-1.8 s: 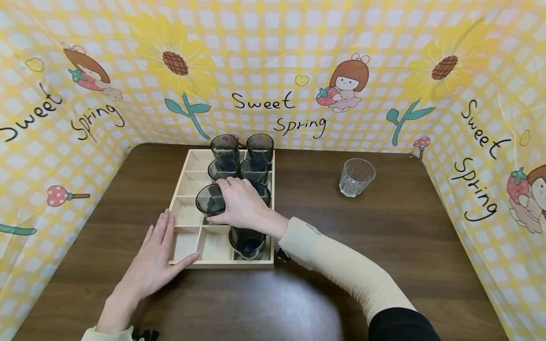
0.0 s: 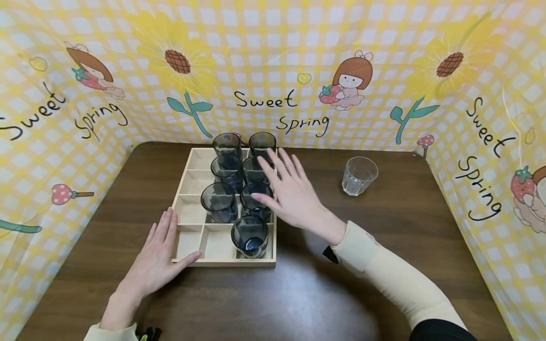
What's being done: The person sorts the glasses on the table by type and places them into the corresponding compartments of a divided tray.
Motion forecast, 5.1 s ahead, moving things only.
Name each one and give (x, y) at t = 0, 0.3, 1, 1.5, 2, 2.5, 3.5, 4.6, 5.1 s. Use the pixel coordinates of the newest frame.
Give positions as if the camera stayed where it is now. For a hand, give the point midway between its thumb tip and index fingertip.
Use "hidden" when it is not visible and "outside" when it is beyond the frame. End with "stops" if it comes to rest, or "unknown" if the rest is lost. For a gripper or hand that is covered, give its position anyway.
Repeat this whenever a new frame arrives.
clear faceted glass tumbler: (359, 176) (359, 176) (359, 176) (359, 176) (358, 177) (355, 176) (308, 154) (224, 132) (200, 144)
right hand: (248, 175) (278, 167) (332, 160) (345, 163) (351, 167) (345, 169) (301, 141) (217, 120) (193, 132)

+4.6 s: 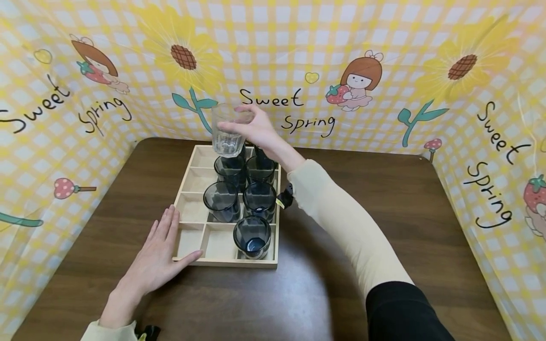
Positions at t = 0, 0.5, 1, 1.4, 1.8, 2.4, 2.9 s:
clear faceted glass tumbler: (229, 131) (204, 142) (200, 141) (199, 151) stops
right hand: (222, 118) (197, 129) (193, 135) (190, 142) (191, 145) (199, 153) unknown

